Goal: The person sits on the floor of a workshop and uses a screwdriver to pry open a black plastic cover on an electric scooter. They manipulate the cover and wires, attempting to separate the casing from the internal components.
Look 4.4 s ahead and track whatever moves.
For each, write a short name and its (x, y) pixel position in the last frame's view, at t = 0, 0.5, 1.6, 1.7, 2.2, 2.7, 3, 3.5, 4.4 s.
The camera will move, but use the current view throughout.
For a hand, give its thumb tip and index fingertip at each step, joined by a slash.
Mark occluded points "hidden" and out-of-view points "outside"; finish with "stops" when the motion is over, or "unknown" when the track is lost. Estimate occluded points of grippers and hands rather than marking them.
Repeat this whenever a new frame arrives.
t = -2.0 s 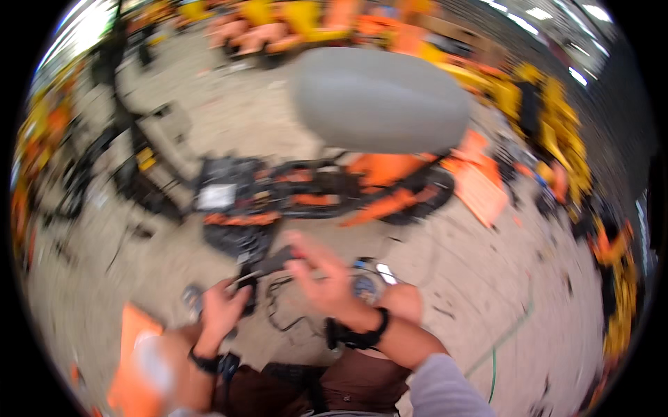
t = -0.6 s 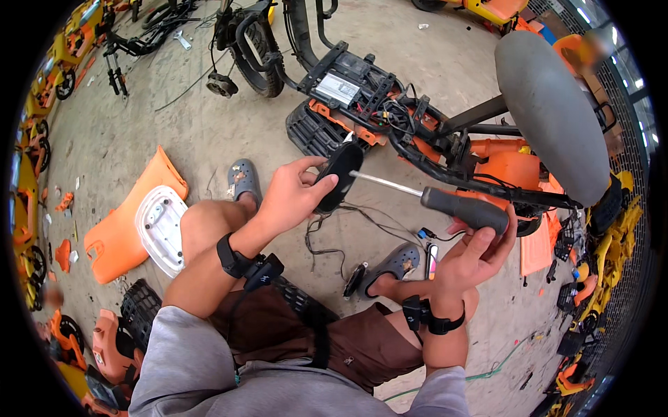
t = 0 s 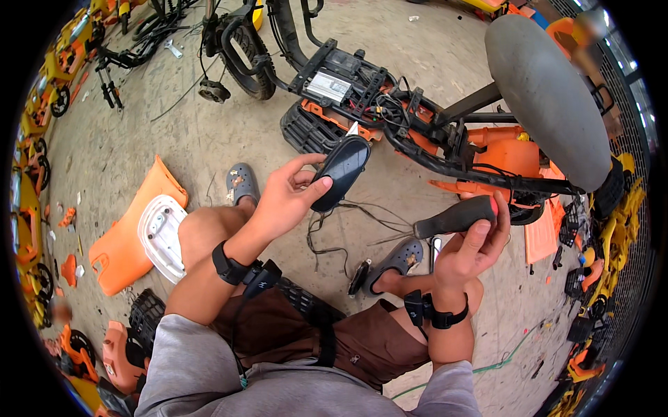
black oval display unit: (340, 173) (343, 176) (344, 208) (342, 206) (338, 207) (337, 206) (337, 207) (337, 184) (242, 117)
black screwdriver with red cap: (444, 221) (428, 220) (399, 227) (397, 228) (390, 237) (387, 237) (387, 238) (442, 210) (418, 201)
left hand: (329, 180)/(327, 160) (324, 169)/(333, 161) (298, 150)/(341, 180) (292, 148)/(339, 178) (270, 137)/(336, 178) (266, 135)/(336, 177) (268, 136)/(334, 177) (315, 172)/(326, 169) (237, 139)/(228, 108)
right hand: (481, 222)/(498, 191) (448, 215)/(467, 187) (409, 221)/(424, 191) (406, 223)/(417, 194) (398, 232)/(408, 198) (396, 231)/(402, 199) (398, 229)/(402, 200) (465, 201)/(481, 174) (416, 195)/(432, 176)

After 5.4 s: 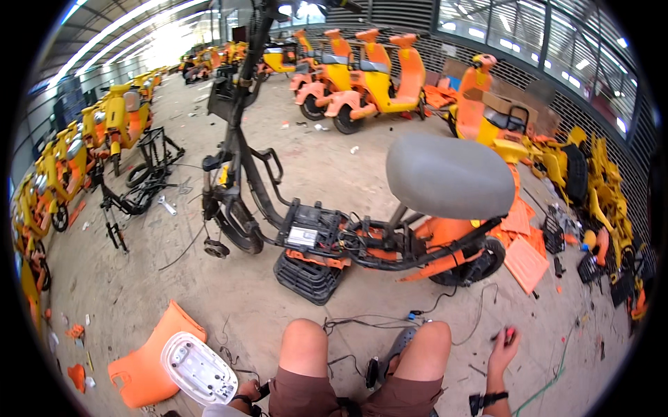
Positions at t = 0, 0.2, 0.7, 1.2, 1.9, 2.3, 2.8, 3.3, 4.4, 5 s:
black screwdriver with red cap: (506, 336) (461, 373) hidden hidden (428, 402) (428, 403) hidden hidden hidden hidden
orange plastic rear fender panel: (449, 242) (449, 242) (449, 242) (449, 242) (449, 242) (449, 242) (449, 242) (449, 242) (434, 253) (433, 252)
left hand: (260, 393)/(259, 387) (257, 398)/(255, 394) (201, 344)/(199, 339) (270, 321)/(275, 328) (268, 325)/(272, 334) (269, 325)/(275, 333) (270, 326)/(275, 334) (266, 322)/(275, 323) (252, 327)/(262, 328) (257, 325)/(265, 327)
right hand: (503, 332)/(510, 327) (457, 368)/(461, 364) (409, 371)/(415, 367) (401, 375)/(407, 370) (419, 403)/(429, 395) (428, 402)/(435, 398) (480, 346)/(474, 341) (467, 263)/(462, 265) (455, 255)/(450, 252) (451, 266)/(447, 261)

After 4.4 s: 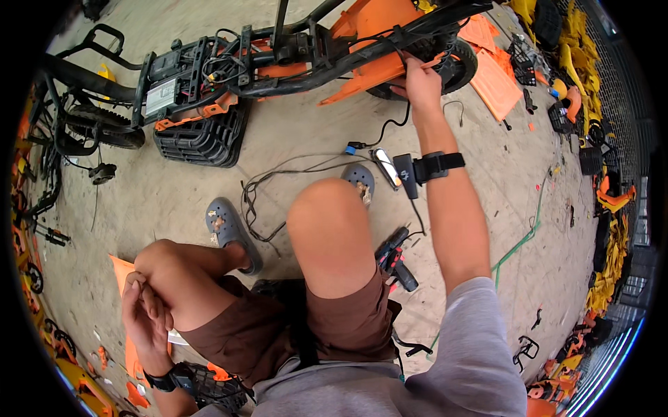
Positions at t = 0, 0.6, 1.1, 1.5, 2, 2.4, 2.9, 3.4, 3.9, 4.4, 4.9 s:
orange plastic rear fender panel: (374, 54) (372, 53) (383, 65) (378, 67) (373, 62) (373, 61) (373, 59) (386, 74) (394, 80) (391, 71) (394, 66)
black rear shock absorber: hidden (448, 49) (448, 49) (448, 49) (448, 49) (448, 49) (448, 49) (448, 49) (448, 49) (448, 49) (455, 61)
left hand: (132, 280)/(141, 274) (134, 275)/(143, 272) (134, 281)/(144, 277) (139, 279)/(149, 274) (142, 276)/(152, 271) (148, 267)/(159, 262) (142, 274)/(152, 268) (144, 272)/(154, 266) (153, 265)/(162, 260) stops
right hand: (411, 56)/(401, 52) (406, 73)/(398, 67) (423, 77)/(410, 68) (405, 104)/(399, 90) (399, 100)/(396, 93) (396, 102)/(392, 95) (410, 66)/(410, 68) (410, 114)/(411, 119) (424, 115)/(426, 113) (415, 104)/(418, 96) (437, 78)/(460, 61)

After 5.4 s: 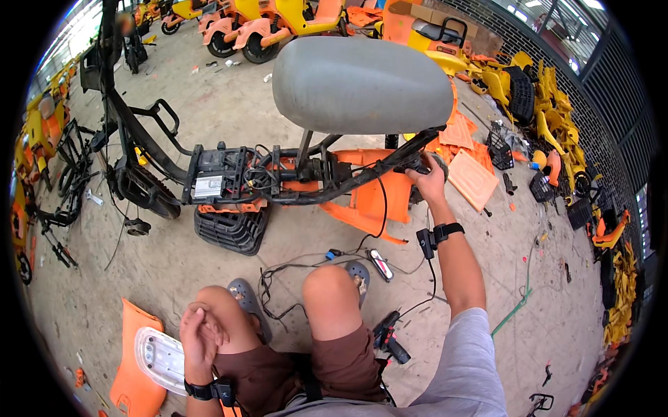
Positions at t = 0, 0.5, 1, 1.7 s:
right hand: (407, 171)/(421, 152) (400, 165)/(405, 154) (400, 165)/(406, 151) (393, 194)/(399, 198)

